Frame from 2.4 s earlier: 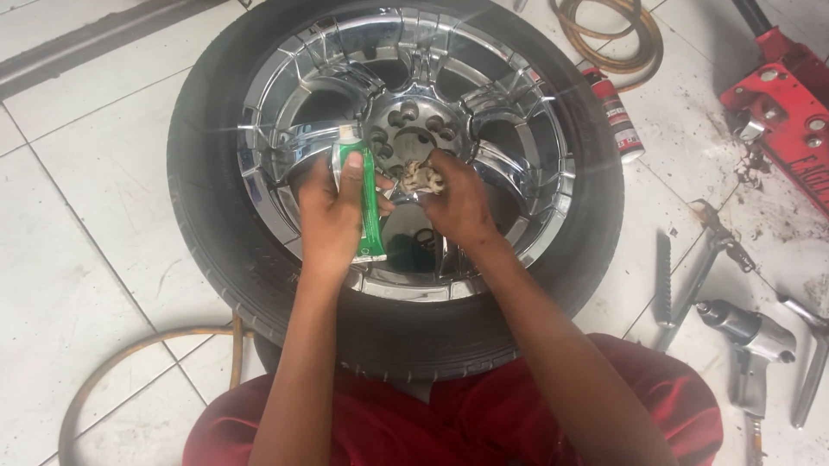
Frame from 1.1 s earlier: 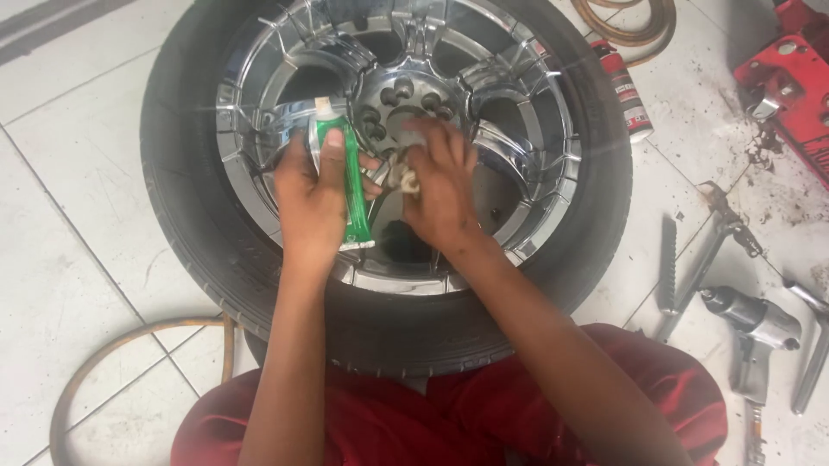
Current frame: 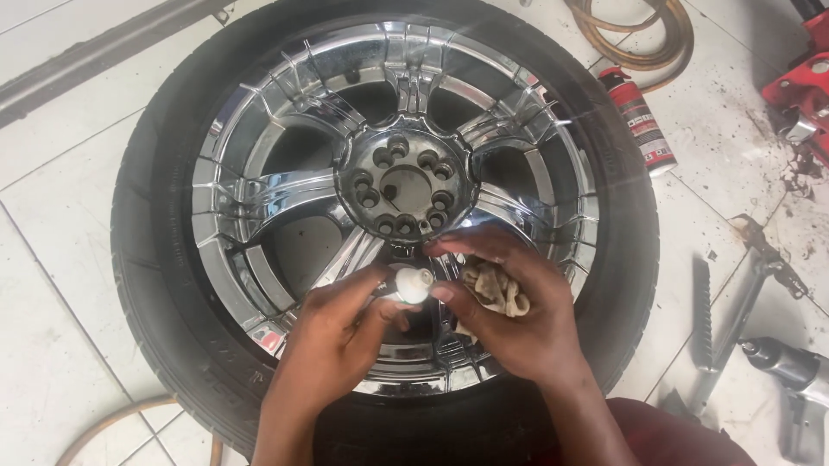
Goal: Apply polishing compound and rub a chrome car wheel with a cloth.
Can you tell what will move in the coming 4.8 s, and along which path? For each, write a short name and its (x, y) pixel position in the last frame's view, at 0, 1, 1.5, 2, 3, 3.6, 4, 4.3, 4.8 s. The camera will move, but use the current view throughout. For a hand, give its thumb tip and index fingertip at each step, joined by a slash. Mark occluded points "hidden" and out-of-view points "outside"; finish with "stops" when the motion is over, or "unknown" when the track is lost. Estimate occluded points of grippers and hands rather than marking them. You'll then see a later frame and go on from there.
green and white polish tube: (404, 290) (405, 296) (405, 297) (404, 296) (298, 259) (301, 257) (304, 256) stops
dirty beige cloth: (494, 291) (488, 315) (489, 315) (491, 318) (430, 296) hidden hidden hidden hidden
left hand: (400, 299)/(405, 281) (397, 306)/(400, 289) (400, 306)/(401, 290) (398, 304)/(399, 295) (306, 250)/(310, 226) (309, 249)/(311, 223) (313, 251)/(317, 224) stops
right hand: (437, 294)/(443, 248) (427, 311)/(432, 283) (426, 311)/(431, 284) (427, 312)/(432, 285) (431, 301)/(401, 244) (421, 303)/(403, 246) (419, 302)/(407, 239) (430, 295)/(411, 238) (450, 285)/(410, 249)

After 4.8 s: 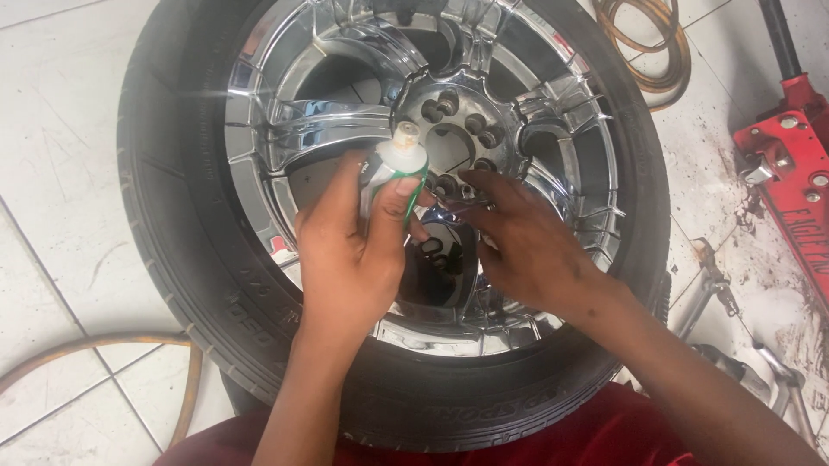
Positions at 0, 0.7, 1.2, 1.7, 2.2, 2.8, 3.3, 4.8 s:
green and white polish tube: (395, 180) (395, 177) (391, 177) (395, 177) (391, 179) (393, 183) (438, 187) (425, 140)
dirty beige cloth: hidden hidden hidden hidden (498, 197) (441, 204) (440, 249) (431, 226)
left hand: (412, 177)/(410, 151) (413, 176)/(409, 157) (409, 176)/(409, 157) (411, 176)/(408, 156) (409, 177)/(408, 158) (412, 180)/(408, 161) (454, 188)/(445, 175) (447, 132)/(443, 129)
right hand: (487, 249)/(453, 208) (478, 258)/(450, 202) (454, 261)/(455, 210) (479, 240)/(455, 204) (507, 211)/(493, 165) (448, 228)/(439, 189) (438, 256)/(429, 228) (444, 241)/(440, 185)

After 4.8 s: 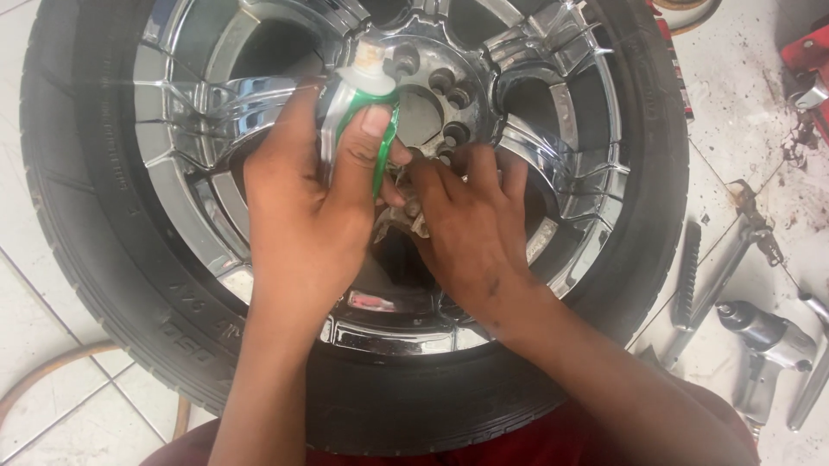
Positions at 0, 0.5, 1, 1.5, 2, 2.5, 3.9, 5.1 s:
green and white polish tube: (356, 123) (375, 122) (363, 129) (391, 135) (379, 131) (372, 132) (367, 132) (335, 128)
dirty beige cloth: (405, 216) (418, 203) (409, 211) (424, 206) (431, 196) (415, 207) (408, 202) (467, 162)
left hand: (378, 110)/(383, 104) (399, 114)/(395, 90) (387, 119)/(385, 99) (417, 131)/(407, 97) (404, 125)/(401, 100) (401, 127)/(394, 102) (395, 126)/(390, 119) (360, 113)/(360, 105)
right hand: (424, 230)/(408, 168) (409, 219)/(405, 163) (417, 221)/(404, 187) (418, 210)/(404, 170) (442, 218)/(433, 174) (420, 216)/(405, 171) (411, 218)/(401, 177) (469, 177)/(478, 121)

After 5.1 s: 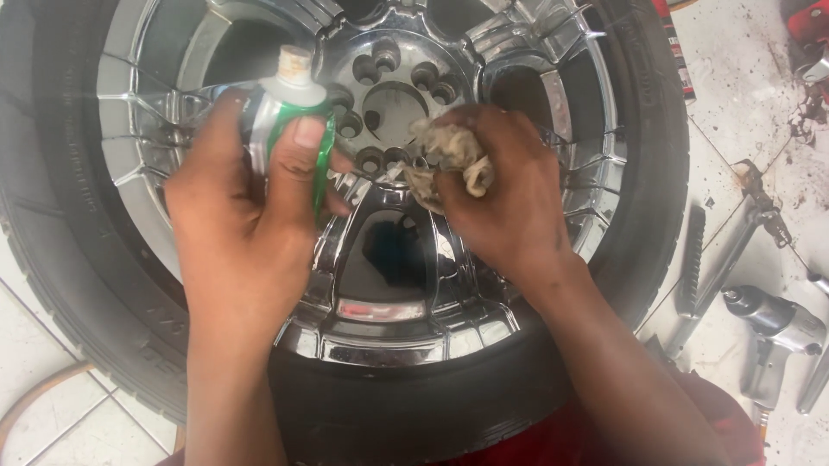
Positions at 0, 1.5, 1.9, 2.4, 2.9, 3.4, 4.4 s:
green and white polish tube: (289, 132) (301, 139) (315, 135) (325, 132) (314, 134) (313, 140) (303, 207)
dirty beige cloth: (447, 158) (399, 202) (405, 207) (402, 226) (426, 205) (492, 133) (437, 172)
left hand: (313, 114)/(316, 105) (325, 127)/(325, 109) (340, 128)/(335, 110) (346, 129)/(336, 107) (339, 125)/(339, 111) (335, 125)/(339, 116) (319, 180)/(303, 181)
right hand: (451, 174)/(456, 113) (418, 222)/(406, 175) (419, 221)/(399, 181) (414, 231)/(388, 188) (423, 209)/(434, 167) (467, 139)/(473, 97) (431, 196)/(436, 130)

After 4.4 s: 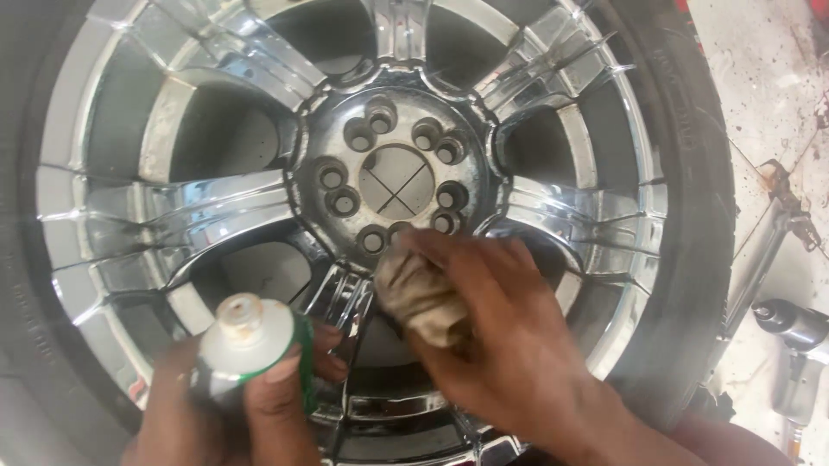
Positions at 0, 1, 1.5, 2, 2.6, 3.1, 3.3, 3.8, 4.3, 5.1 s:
green and white polish tube: (253, 375) (228, 325) (216, 330) (202, 336) (197, 320) (143, 350) (133, 354) (84, 386) (73, 388) (79, 347)
dirty beige cloth: (421, 295) (399, 305) (379, 328) (382, 330) (382, 275) (461, 217) (409, 317) (345, 328) (335, 328) (277, 396)
left hand: (270, 347)/(255, 325) (248, 323)/(218, 289) (236, 334)/(223, 308) (228, 335)/(223, 300) (220, 322)/(218, 288) (168, 348)/(183, 315) (160, 350)/(177, 329) (92, 398)/(143, 334) (87, 388)/(127, 339) (95, 354)/(131, 305)
right hand: (416, 319)/(416, 248) (430, 320)/(397, 279) (406, 329)/(376, 300) (394, 324)/(363, 291) (394, 263)/(391, 243) (468, 198)/(487, 175) (381, 333)/(375, 292) (353, 348)/(345, 314) (328, 334)/(324, 323) (222, 448)/(242, 370)

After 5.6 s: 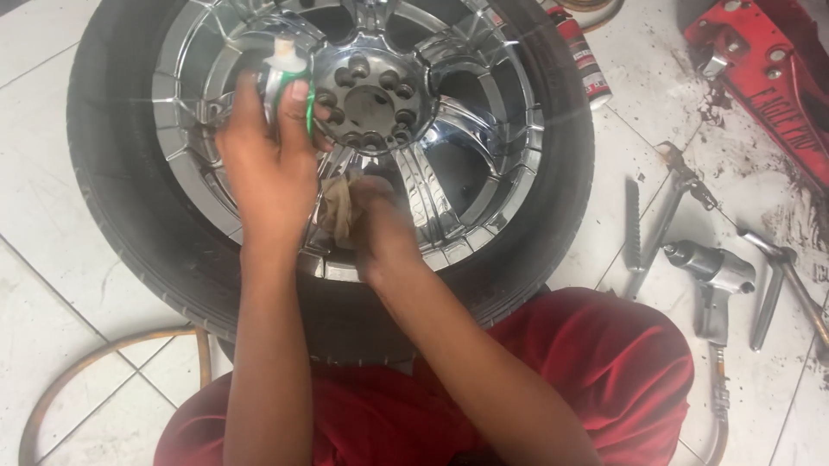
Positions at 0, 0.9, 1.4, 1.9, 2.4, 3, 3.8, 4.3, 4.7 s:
green and white polish tube: (285, 91) (300, 102) (301, 101) (304, 99) (305, 97) (294, 90) (250, 93) (242, 83) (236, 83)
dirty beige cloth: (343, 206) (357, 182) (355, 186) (352, 176) (349, 179) (351, 180) (359, 196) (362, 198) (322, 142)
left hand: (300, 82)/(298, 78) (317, 90)/(315, 89) (315, 90)/(316, 90) (318, 90)/(317, 91) (319, 85)/(316, 92) (306, 80)/(306, 81) (266, 83)/(267, 82) (257, 73)/(262, 75) (247, 71)/(252, 69)
right hand: (360, 184)/(352, 178) (380, 163)/(346, 163) (372, 161)/(351, 162) (370, 157)/(350, 155) (362, 157)/(344, 160) (352, 162)/(330, 159) (359, 182)/(352, 176) (369, 177)/(359, 177) (325, 206)/(316, 178)

